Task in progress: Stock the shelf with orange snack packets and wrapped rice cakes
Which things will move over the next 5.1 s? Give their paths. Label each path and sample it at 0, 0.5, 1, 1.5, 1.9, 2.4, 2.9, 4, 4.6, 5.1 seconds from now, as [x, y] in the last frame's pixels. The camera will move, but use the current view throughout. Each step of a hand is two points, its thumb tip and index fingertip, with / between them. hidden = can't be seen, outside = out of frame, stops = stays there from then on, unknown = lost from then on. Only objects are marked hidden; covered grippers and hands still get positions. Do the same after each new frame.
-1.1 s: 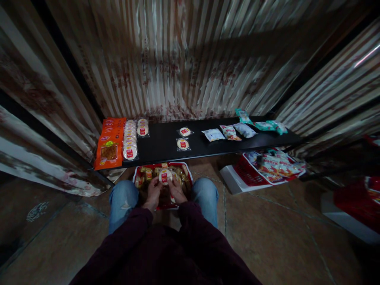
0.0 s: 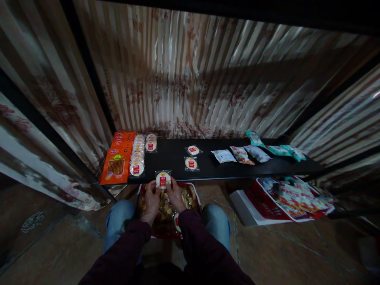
round wrapped rice cake with red label: [163, 180] [161, 171] [159, 164] [157, 156] [157, 152] [154, 151] stops
left hand: [160, 187]/[157, 182] [157, 177]/[156, 173] [154, 170]/[153, 165] [153, 161]/[153, 156] [154, 158]/[152, 153] [154, 156]/[152, 152] [154, 155]/[152, 152] [155, 155]/[154, 150] [155, 155]/[156, 151] [159, 165]/[162, 163]
right hand: [166, 182]/[167, 176] [164, 173]/[165, 168] [163, 166]/[164, 161] [161, 159]/[161, 154] [160, 157]/[162, 150] [157, 154]/[159, 149] [158, 154]/[159, 149] [158, 155]/[158, 149] [160, 158]/[159, 151] [162, 166]/[159, 161]

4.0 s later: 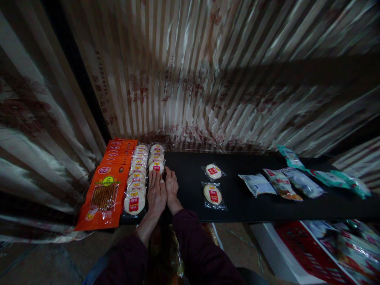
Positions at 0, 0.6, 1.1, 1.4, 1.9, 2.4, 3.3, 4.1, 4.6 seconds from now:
round wrapped rice cake with red label: hidden hidden hidden hidden [190, 259] [189, 261] [194, 273] [187, 270] [187, 268]
left hand: [161, 181]/[160, 172] [162, 182]/[162, 173] [167, 198]/[171, 193] [174, 235]/[178, 225] outside/[188, 272] outside/[189, 280] [185, 277]/[183, 253] [175, 270]/[171, 260] [174, 271]/[172, 265]
right hand: [164, 177]/[165, 167] [167, 182]/[166, 171] [170, 198]/[166, 188] [177, 232]/[171, 213] [196, 276]/[196, 251] unknown

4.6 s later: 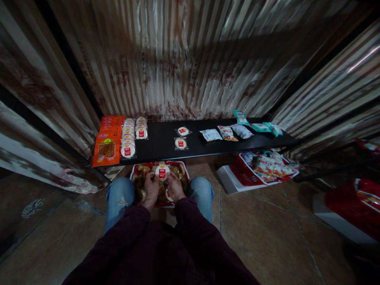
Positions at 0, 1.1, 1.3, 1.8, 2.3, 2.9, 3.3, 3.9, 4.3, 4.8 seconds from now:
round wrapped rice cake with red label: [162, 172] [158, 171] [156, 173] [156, 172] [155, 171] [155, 168] [157, 165] [155, 159] [153, 150] [150, 146]
left hand: [156, 176]/[155, 174] [159, 174]/[158, 172] [154, 173]/[157, 172] [153, 172]/[157, 173] [152, 173]/[157, 172] [150, 171]/[154, 168] [152, 170]/[153, 166] [149, 166]/[151, 159] [148, 158]/[150, 151] [145, 152]/[147, 146]
right hand: [167, 172]/[167, 170] [164, 176]/[161, 172] [165, 178]/[162, 173] [162, 178]/[160, 173] [157, 179]/[157, 171] [156, 174]/[155, 168] [163, 168]/[159, 166] [159, 160]/[159, 156] [158, 153]/[158, 149] [156, 148]/[155, 145]

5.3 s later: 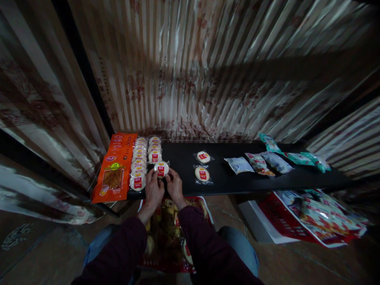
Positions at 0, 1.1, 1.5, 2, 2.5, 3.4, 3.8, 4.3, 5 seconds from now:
round wrapped rice cake with red label: [161, 169] [157, 162] [157, 161] [156, 161] [156, 160] [155, 160] [155, 158] [155, 159] [154, 162]
left hand: [158, 181]/[159, 171] [159, 177]/[158, 165] [158, 177]/[159, 165] [158, 178]/[159, 164] [156, 177]/[158, 163] [157, 175]/[158, 163] [157, 175]/[158, 162] [157, 174]/[159, 163] [165, 187]/[171, 181]
right hand: [168, 175]/[167, 169] [165, 167]/[163, 163] [164, 166]/[162, 162] [163, 166]/[163, 161] [163, 165]/[162, 161] [162, 165]/[162, 161] [162, 164]/[161, 160] [162, 166]/[163, 160] [171, 185]/[166, 178]

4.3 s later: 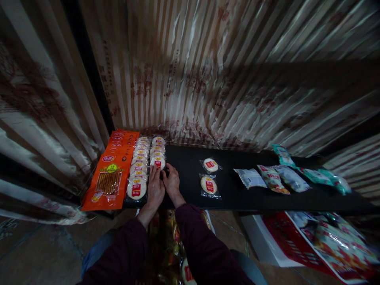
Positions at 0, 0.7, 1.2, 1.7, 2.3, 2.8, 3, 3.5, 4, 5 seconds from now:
round wrapped rice cake with red label: [188, 272] hidden hidden [188, 277] [184, 277] [190, 269] [189, 267] [186, 268] [184, 270] [179, 280]
left hand: [158, 181]/[161, 168] [166, 198]/[174, 191] [180, 253]/[187, 240] [174, 283]/[180, 257] [173, 270]/[172, 261] [178, 265]/[173, 259] [175, 259]/[171, 252] [175, 261]/[171, 247] [184, 265]/[178, 252] [168, 253]/[176, 252]
right hand: [165, 172]/[166, 165] [173, 195]/[168, 186] [190, 240]/[184, 230] [193, 261]/[193, 246] [189, 247]/[186, 243] [190, 259]/[187, 243] [191, 264]/[186, 245] [188, 270]/[184, 248] [192, 278]/[183, 254] outside/[181, 268]

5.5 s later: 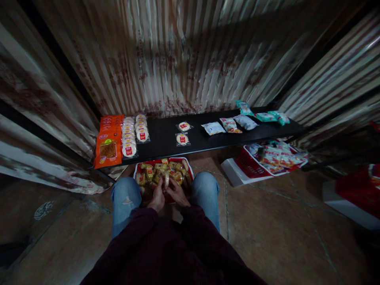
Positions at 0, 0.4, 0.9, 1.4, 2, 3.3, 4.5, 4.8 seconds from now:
round wrapped rice cake with red label: [166, 180] [166, 179] [164, 176] [160, 163] [152, 152] [147, 140] [144, 138] [143, 138]
left hand: [163, 179]/[166, 179] [166, 182]/[161, 175] [161, 178]/[159, 172] [155, 166]/[152, 161] [147, 155]/[147, 152] [145, 148]/[145, 142] [147, 150]/[147, 141] [147, 151]/[147, 141]
right hand: [165, 189]/[165, 178] [171, 183]/[167, 179] [170, 178]/[167, 175] [165, 165]/[164, 161] [157, 154]/[157, 151] [152, 141]/[152, 139] stops

